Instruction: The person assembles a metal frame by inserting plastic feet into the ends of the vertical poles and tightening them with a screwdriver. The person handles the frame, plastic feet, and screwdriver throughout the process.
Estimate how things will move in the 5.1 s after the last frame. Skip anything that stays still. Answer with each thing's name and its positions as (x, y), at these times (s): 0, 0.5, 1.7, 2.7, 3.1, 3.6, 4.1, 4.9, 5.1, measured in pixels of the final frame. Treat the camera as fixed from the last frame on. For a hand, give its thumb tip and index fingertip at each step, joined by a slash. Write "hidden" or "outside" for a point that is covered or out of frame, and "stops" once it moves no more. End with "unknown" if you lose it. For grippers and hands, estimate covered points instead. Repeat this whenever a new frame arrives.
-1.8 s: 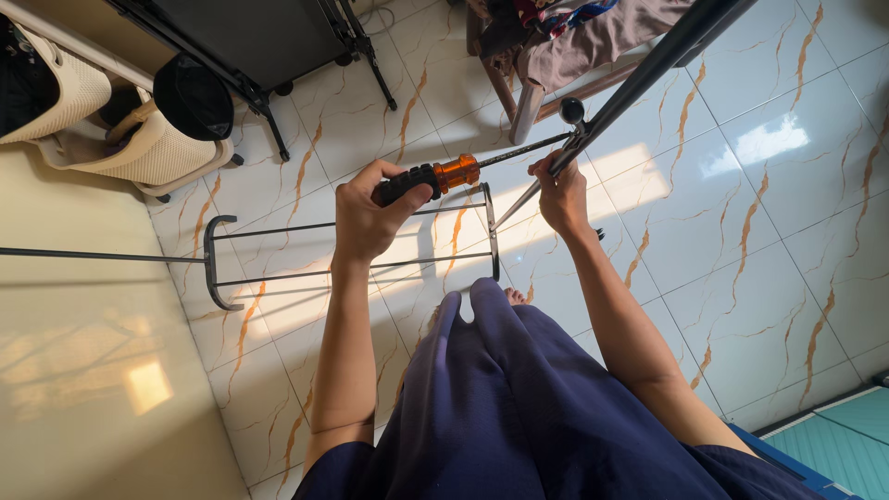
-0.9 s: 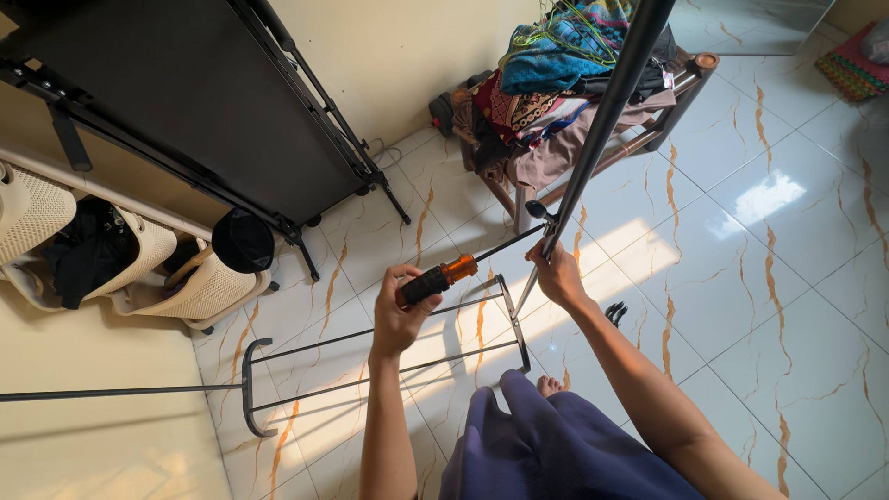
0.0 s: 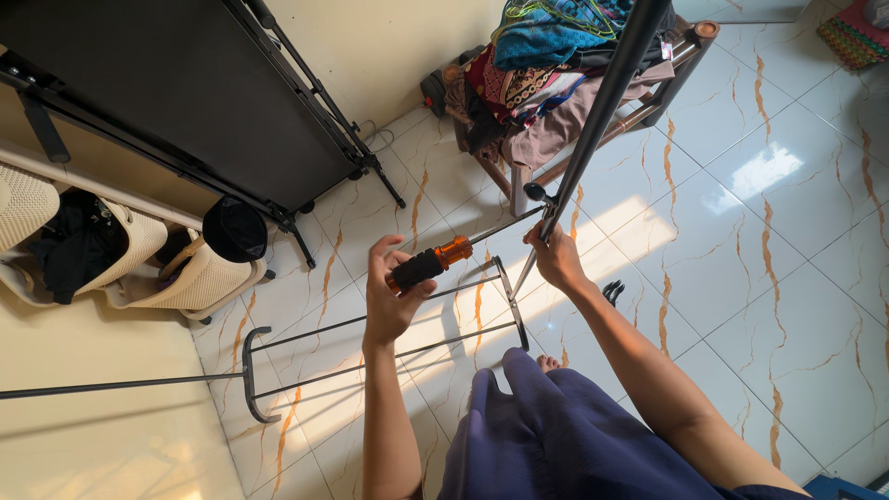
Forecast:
orange and black screwdriver: (453, 251) (453, 246) (451, 245) (445, 242) (445, 249) (445, 242) (446, 236) (461, 234) (475, 230)
left hand: (433, 283)/(403, 254) (429, 262)/(404, 246) (417, 261)/(413, 247) (427, 267)/(402, 246) (431, 268)/(416, 250) (428, 264)/(404, 245) (425, 266)/(400, 234) (437, 246)/(420, 247) (451, 248)/(428, 231)
right hand: (532, 235)/(537, 234) (533, 234)/(538, 233) (533, 235)/(538, 234) (536, 228)/(539, 223) (535, 225)/(539, 218) (537, 223)/(541, 217) (536, 223)/(540, 218) (543, 220)/(548, 216) (556, 220)/(564, 215)

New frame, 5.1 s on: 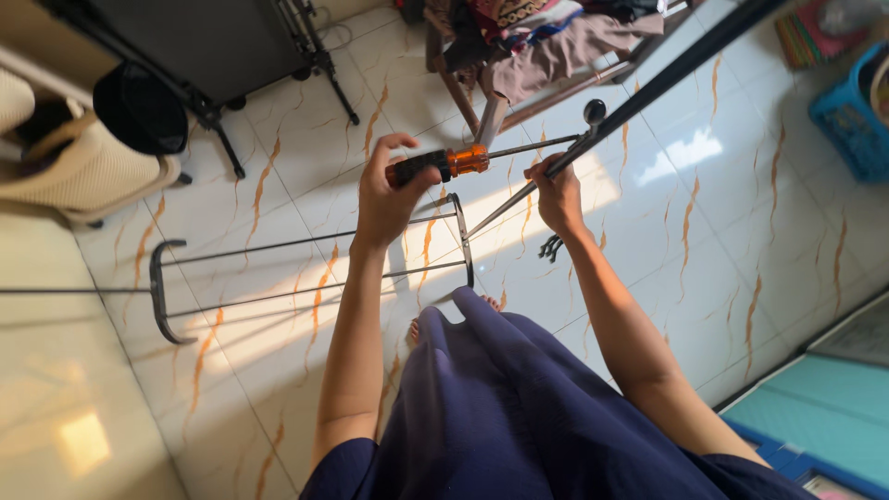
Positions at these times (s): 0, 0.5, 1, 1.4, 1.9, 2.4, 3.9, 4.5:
orange and black screwdriver: (468, 160) (492, 163) (503, 191) (598, 216) (639, 154) (635, 150) (633, 169) (655, 328)
black spoon-shaped plastic hook: (593, 118) (593, 118) (593, 118) (593, 118) (644, 98) (637, 113) (584, 123) (666, 287)
left hand: (439, 176)/(412, 151) (453, 157)/(437, 177) (485, 218)/(473, 190) (546, 239)/(543, 195) (636, 121)/(625, 123) (630, 133)/(618, 132) (572, 146)/(586, 155) (642, 298)/(635, 297)
right hand: (535, 172)/(545, 168) (555, 182)/(562, 179) (566, 189)/(582, 163) (583, 209)/(587, 202) (611, 143)/(620, 127) (602, 150)/(611, 134) (601, 171)/(614, 146) (644, 308)/(639, 305)

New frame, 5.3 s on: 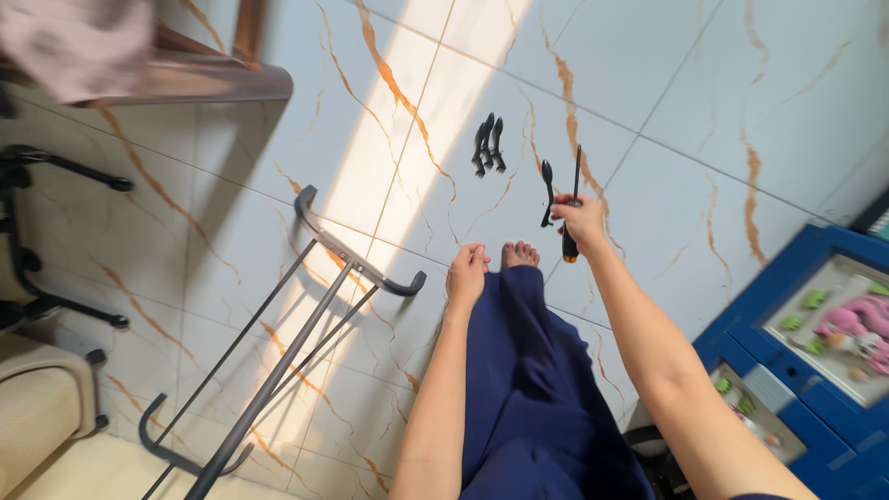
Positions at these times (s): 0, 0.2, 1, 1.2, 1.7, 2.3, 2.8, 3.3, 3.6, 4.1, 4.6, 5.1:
orange and black screwdriver: (574, 208) (555, 180) (517, 270) (478, 321) outside outside outside outside outside outside outside outside
black spoon-shaped plastic hook: (549, 192) (535, 168) (472, 202) (472, 202) (472, 202) hidden hidden hidden hidden hidden hidden hidden
left hand: (479, 249)/(483, 250) (474, 231)/(478, 231) (454, 280)/(465, 276) (380, 343)/(398, 330) outside outside outside outside outside outside outside outside
right hand: (552, 210)/(556, 204) (538, 182)/(541, 176) (502, 266)/(505, 255) (455, 327)/(462, 304) outside outside outside outside outside outside outside outside

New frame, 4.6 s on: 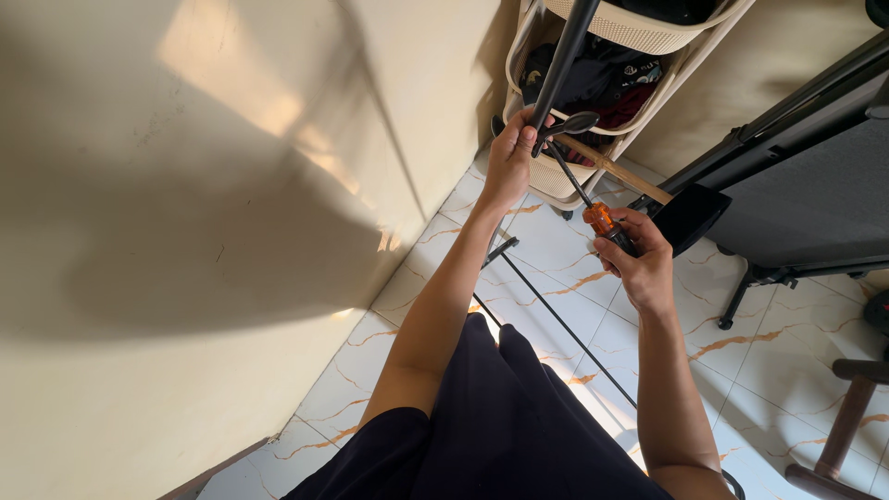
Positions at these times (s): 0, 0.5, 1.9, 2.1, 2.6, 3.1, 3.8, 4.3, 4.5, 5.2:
orange and black screwdriver: (599, 218) (620, 208) (625, 220) (625, 222) (642, 217) (642, 223) (620, 221) (632, 215) (623, 227) (601, 213)
left hand: (535, 123)/(551, 116) (535, 119)/(552, 130) (535, 133)/(550, 144) (537, 140)/(553, 149) (550, 142)/(567, 150) (546, 146)/(567, 155) (576, 35)/(600, 71) (573, 33)/(594, 72) (576, 32)/(592, 72) (517, 117)/(541, 127)
right hand: (596, 242)/(609, 214) (615, 234)/(645, 193) (641, 260)/(640, 217) (631, 260)/(666, 212) (643, 271)/(661, 214) (650, 244)/(660, 214) (628, 253)/(633, 216) (644, 254)/(651, 215) (619, 260)/(632, 229) (627, 218)/(593, 217)

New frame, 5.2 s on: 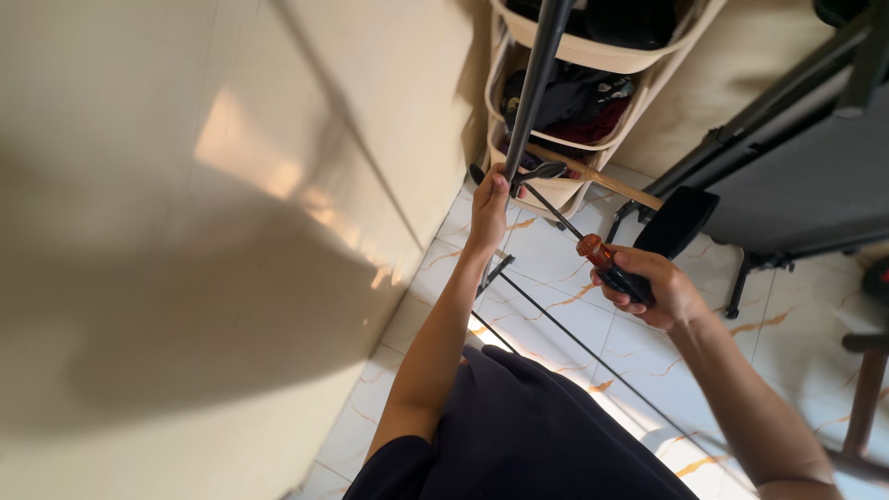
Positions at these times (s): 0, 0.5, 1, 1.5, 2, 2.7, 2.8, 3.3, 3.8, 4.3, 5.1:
orange and black screwdriver: (594, 251) (586, 239) (588, 240) (591, 248) (602, 238) (609, 246) (606, 248) (611, 233) (618, 240) (620, 242) (604, 256)
left hand: (500, 172)/(524, 176) (477, 167)/(505, 166) (478, 171)/(506, 166) (483, 170)/(511, 167) (528, 185)/(515, 172) (549, 192)/(526, 178) (550, 192)/(527, 181) (538, 189)/(522, 173) (521, 182)/(523, 181) (524, 182)/(524, 185) (538, 180)/(540, 172)
right hand: (621, 254)/(588, 254) (613, 234)/(586, 253) (598, 264)/(590, 227) (592, 277)/(600, 223) (604, 255)/(610, 222) (613, 280)/(624, 240) (611, 277)/(607, 240) (615, 261)/(624, 219) (640, 259)/(609, 243) (636, 252)/(610, 237) (626, 284)/(600, 245)

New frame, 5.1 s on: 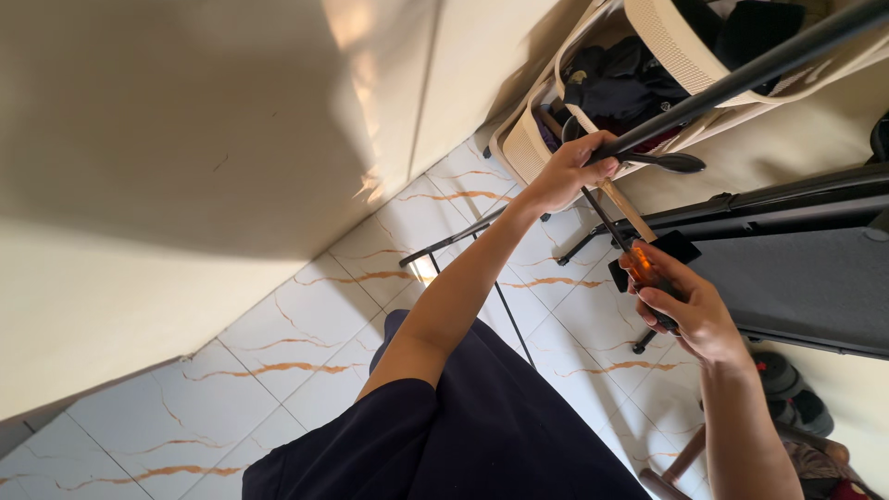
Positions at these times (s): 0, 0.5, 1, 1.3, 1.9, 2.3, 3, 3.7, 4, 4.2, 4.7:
orange and black screwdriver: (638, 262) (660, 271) (663, 266) (669, 269) (651, 274) (639, 282) (641, 272) (643, 272) (655, 269) (656, 272) (647, 268)
left hand: (618, 165)/(622, 159) (626, 167)/(630, 163) (629, 171)/(631, 168) (620, 174)/(626, 168) (595, 176)/(594, 174) (592, 182)/(592, 177) (606, 203)/(588, 182) (609, 206)/(592, 181) (611, 203)/(595, 178) (613, 207)/(595, 180) (613, 195)/(590, 178)
right hand: (647, 295)/(636, 253) (660, 292)/(654, 267) (660, 283)/(656, 258) (655, 298)/(686, 263) (646, 291)/(658, 264) (639, 303)/(644, 261) (641, 291)/(634, 268) (641, 303)/(645, 268) (640, 308)/(670, 257) (681, 287)/(651, 266) (662, 292)/(659, 261)

